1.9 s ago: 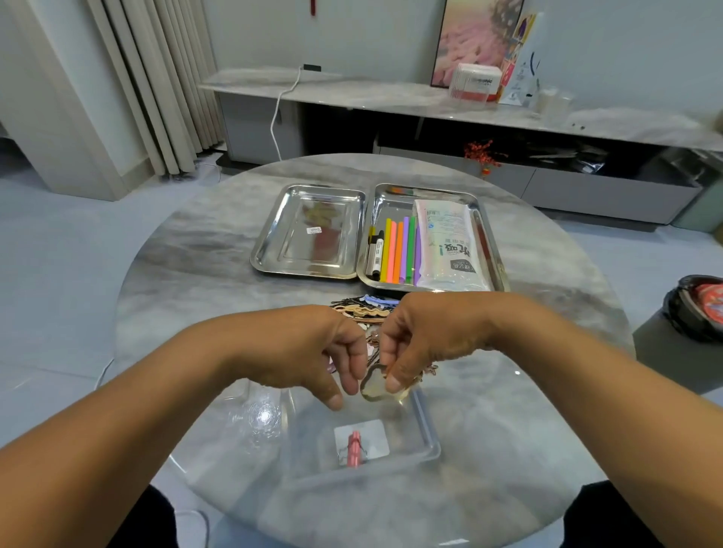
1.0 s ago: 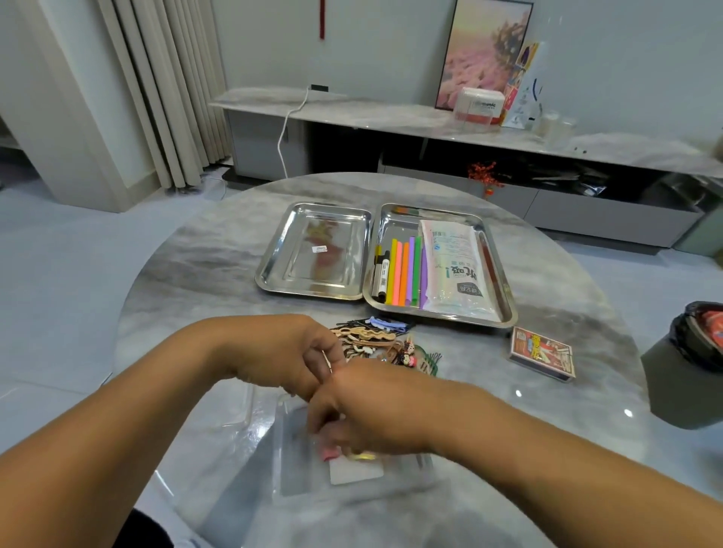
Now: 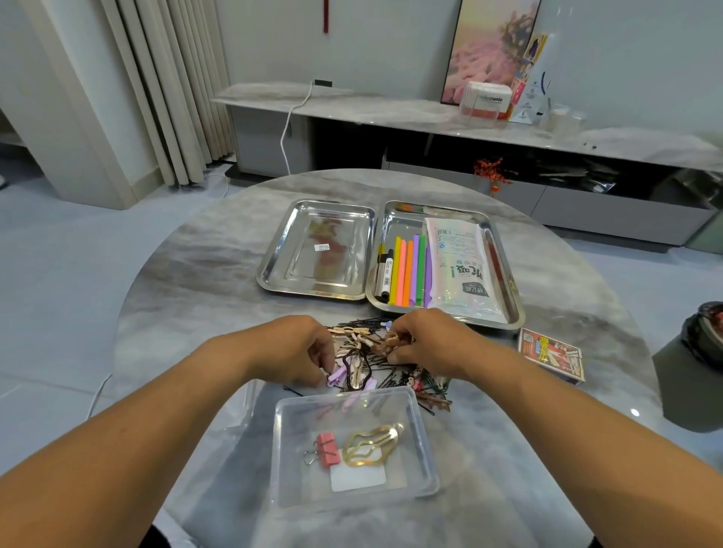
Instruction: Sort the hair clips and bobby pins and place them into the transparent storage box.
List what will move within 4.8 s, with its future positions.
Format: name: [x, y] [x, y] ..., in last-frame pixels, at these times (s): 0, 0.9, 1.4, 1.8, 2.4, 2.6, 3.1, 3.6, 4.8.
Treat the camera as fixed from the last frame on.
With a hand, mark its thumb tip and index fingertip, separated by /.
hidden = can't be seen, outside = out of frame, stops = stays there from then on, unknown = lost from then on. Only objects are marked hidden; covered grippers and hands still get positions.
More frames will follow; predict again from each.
long brown hair clip: hidden [381, 387] [371, 425] [347, 455] stops
left hand: [317, 378]/[330, 372] [310, 369]/[310, 348] [320, 405]/[337, 394] [309, 347]/[327, 348] [361, 388]/[386, 378] [366, 389]/[375, 373] [355, 377]/[364, 371] [355, 378]/[352, 373] [411, 363]/[407, 369]
right hand: [386, 358]/[391, 351] [407, 393]/[401, 395] [374, 413]/[359, 407] [398, 322]/[386, 315] [397, 389]/[395, 370] [404, 372]/[404, 360] [349, 451]/[341, 440] [376, 415]/[366, 398] [407, 345]/[407, 356]

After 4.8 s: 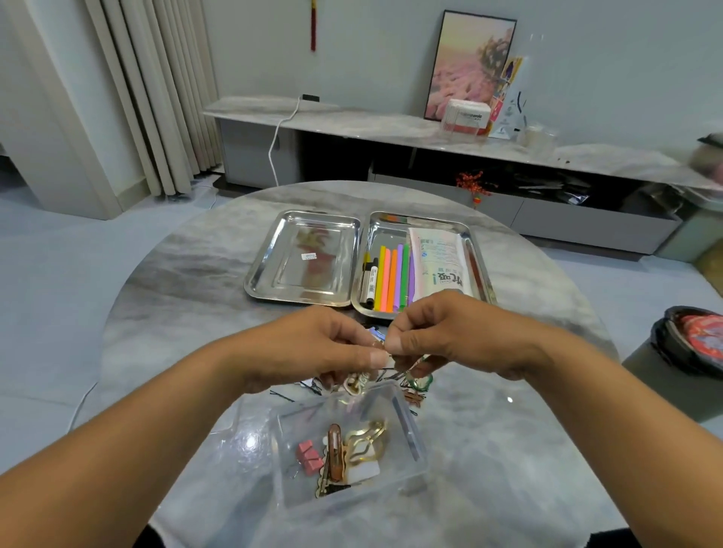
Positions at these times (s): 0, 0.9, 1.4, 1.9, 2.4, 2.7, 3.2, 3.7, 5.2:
transparent plastic storage box: [348, 449] [348, 449] [348, 449] [348, 449] [348, 449] [348, 449] [348, 449] [326, 429] [289, 317]
pink binder clip: [310, 456] [310, 456] [310, 456] [310, 456] [310, 456] [310, 456] [310, 456] [295, 431] [261, 340]
long brown hair clip: [336, 453] [336, 453] [336, 453] [336, 453] [336, 453] [336, 453] [336, 453] [319, 434] [279, 327]
green wavy hair clip: [420, 383] [417, 371] [408, 373] [395, 377] [373, 462] [373, 462] [373, 462] hidden hidden
cream cloud-shaped hair clip: hidden hidden [322, 347] [325, 347] [340, 358] [345, 400] [349, 439] [347, 431] hidden
black cloud-shaped hair clip: hidden hidden [338, 378] [338, 378] [338, 378] [343, 376] [352, 374] [363, 371] hidden
left hand: [390, 361]/[387, 368] [363, 430]/[368, 408] [317, 357]/[326, 327] [327, 362]/[332, 336] [342, 356]/[346, 345] [353, 398]/[358, 381] [325, 415]/[330, 396] [318, 400]/[326, 387] [274, 296]/[271, 297]
right hand: [387, 345]/[387, 356] [431, 363]/[438, 372] [390, 366]/[410, 346] [381, 372]/[385, 373] [363, 360]/[359, 353] [343, 380]/[349, 374] [354, 377]/[355, 370] [380, 369]/[370, 354] [374, 291]/[367, 286]

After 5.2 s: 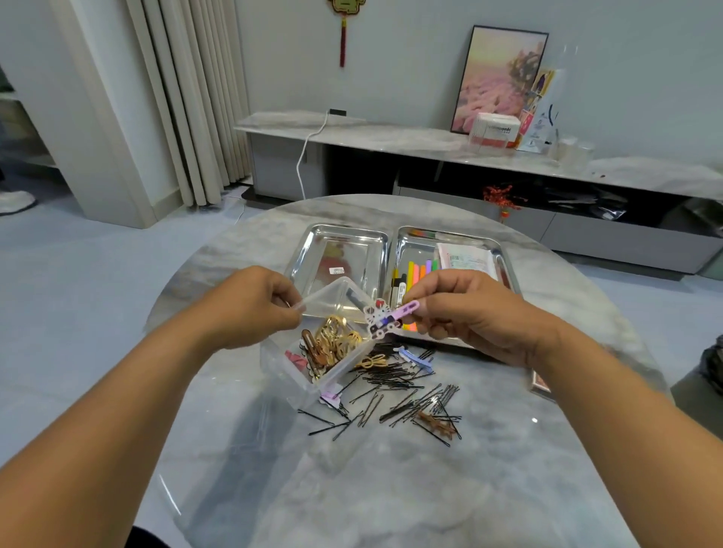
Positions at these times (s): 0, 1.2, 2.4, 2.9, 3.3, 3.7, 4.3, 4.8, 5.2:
transparent plastic storage box: [325, 339] [295, 307] [330, 333] [321, 315] [306, 306] [321, 311] [300, 307] [309, 324] [287, 291]
pink binder clip: [296, 362] hidden [306, 358] [290, 336] [273, 329] [291, 333] [274, 326] [261, 320] [249, 315]
long brown hair clip: [314, 348] [285, 318] [318, 344] [303, 329] [303, 327] [303, 326] [298, 329] [293, 332] [263, 305]
purple cartoon hair clip: [392, 316] [306, 295] [349, 332] [332, 309] [314, 302] [333, 309] [305, 298] [325, 320] [299, 296]
light blue hair clip: [415, 358] [415, 358] [364, 312] hidden hidden hidden hidden hidden hidden
peach bow hair clip: [374, 362] [374, 362] [374, 362] [359, 365] [382, 318] [331, 325] hidden hidden hidden
lilac hair clip: [331, 398] [331, 398] [331, 398] [331, 398] [331, 398] [331, 398] [317, 396] [338, 293] [281, 322]
left hand: [308, 315]/[306, 316] [271, 288]/[267, 286] [311, 306]/[310, 311] [297, 290]/[296, 294] [278, 280]/[279, 285] [294, 287]/[295, 295] [276, 281]/[279, 281] [293, 290]/[295, 296] [253, 262]/[255, 265]
right hand: [412, 315]/[405, 309] [401, 466]/[393, 457] [364, 309]/[357, 301] [362, 365]/[361, 354] [388, 320]/[391, 321] [366, 285]/[360, 294] [314, 400]/[325, 400] [344, 302]/[348, 305] [387, 332]/[378, 332]

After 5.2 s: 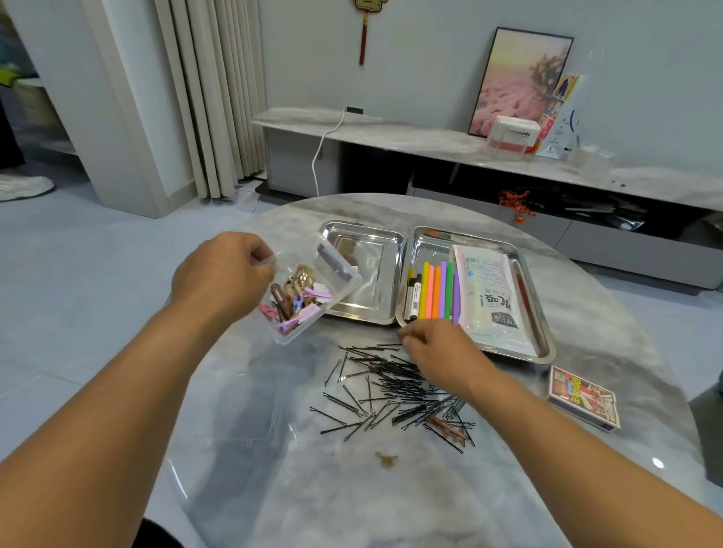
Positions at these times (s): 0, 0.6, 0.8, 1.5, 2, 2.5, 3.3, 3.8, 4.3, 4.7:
transparent plastic storage box: [307, 288] [297, 284] [317, 294] [358, 333] [357, 337] [368, 340] stops
pink binder clip: [268, 311] [258, 304] [276, 318] [331, 339] [330, 346] stops
long brown hair clip: [281, 301] [272, 294] [293, 308] [348, 337] [348, 340] [352, 341] [358, 343] [358, 343] hidden hidden
purple cartoon hair clip: [317, 294] [309, 285] [330, 302] hidden hidden hidden hidden hidden hidden hidden
bunch of black bobby pins: [401, 393] [355, 414] [373, 416] [394, 435] [391, 435] [413, 451] [478, 473] [461, 450] [444, 448] [444, 441]
left hand: [273, 257]/[275, 260] [265, 250]/[264, 253] [289, 263]/[287, 267] [349, 301]/[352, 300] [345, 304]/[355, 295] [378, 345]/[384, 359] [439, 454]/[429, 402] [440, 446]/[430, 396] [410, 432]/[418, 398] [418, 421]/[414, 412]
right hand: [403, 334]/[393, 334] [371, 428]/[360, 383] [407, 387]/[408, 349] [433, 423]/[431, 376] [404, 424]/[398, 381] [428, 419]/[413, 380] [444, 473]/[446, 465] [383, 307]/[385, 298] [445, 477]/[412, 399] [421, 438]/[420, 418]

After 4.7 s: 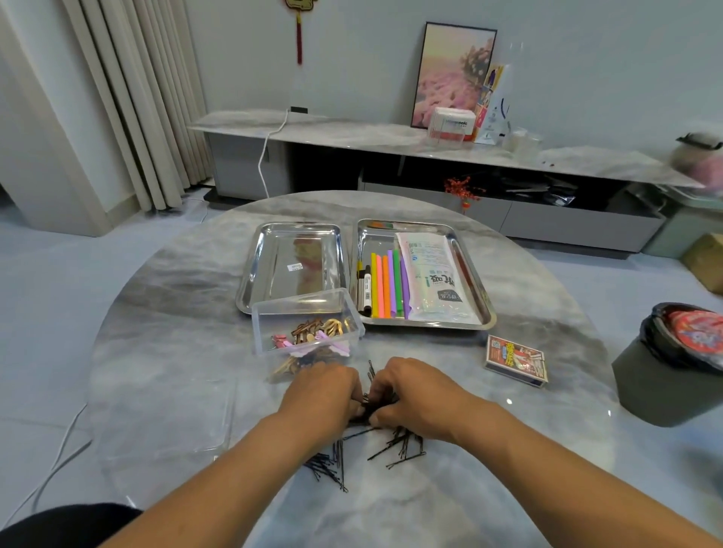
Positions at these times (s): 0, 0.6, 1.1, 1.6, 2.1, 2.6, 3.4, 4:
bunch of black bobby pins: [371, 411] [377, 370] [372, 367] [368, 365] [354, 371] [340, 376] [335, 385] [347, 386]
left hand: [364, 401]/[361, 394] [376, 370]/[387, 374] [381, 356]/[397, 358] [377, 360]/[394, 359] [355, 332]/[377, 340] [329, 328]/[361, 360] [325, 335]/[359, 363] [349, 359]/[373, 366]
right hand: [367, 416]/[367, 398] [373, 350]/[369, 346] [366, 355]/[364, 313] [356, 401]/[352, 323] [361, 343]/[356, 321] [371, 426]/[379, 381] [387, 372]/[401, 383] [343, 393]/[356, 398]

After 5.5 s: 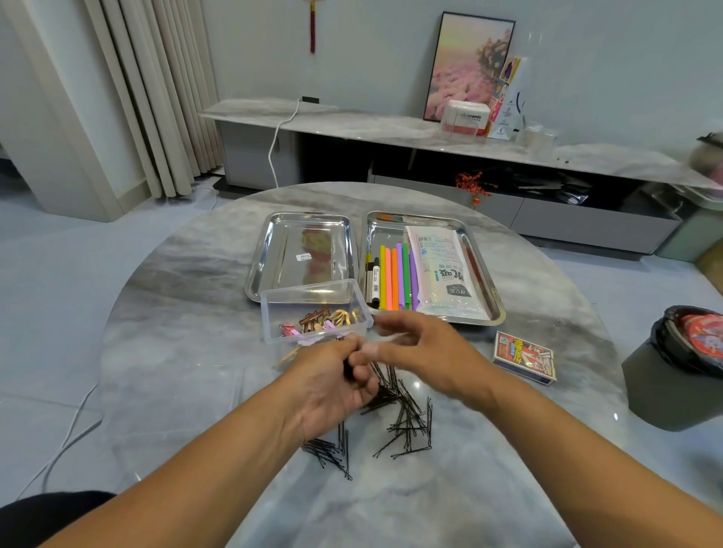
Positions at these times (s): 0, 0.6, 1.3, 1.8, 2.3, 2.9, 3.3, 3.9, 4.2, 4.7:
bunch of black bobby pins: [350, 369] [343, 375] [368, 384] [372, 392] [369, 386] [351, 371] [353, 377] [380, 390] [354, 374] [351, 379]
left hand: [359, 337]/[371, 343] [330, 322]/[368, 352] [353, 336]/[406, 361] [390, 363]/[402, 362] [388, 359]/[394, 367] [340, 313]/[373, 345] [340, 322]/[377, 352] [364, 328]/[416, 367] [337, 321]/[375, 349] [334, 323]/[373, 354]
right hand: [360, 359]/[370, 317] [421, 396]/[424, 392] [366, 373]/[368, 353] [364, 458]/[337, 325] [353, 417]/[341, 346] [406, 423]/[438, 395] [415, 415]/[425, 402] [372, 365]/[379, 354] [404, 384]/[428, 378] [418, 402]/[421, 395]

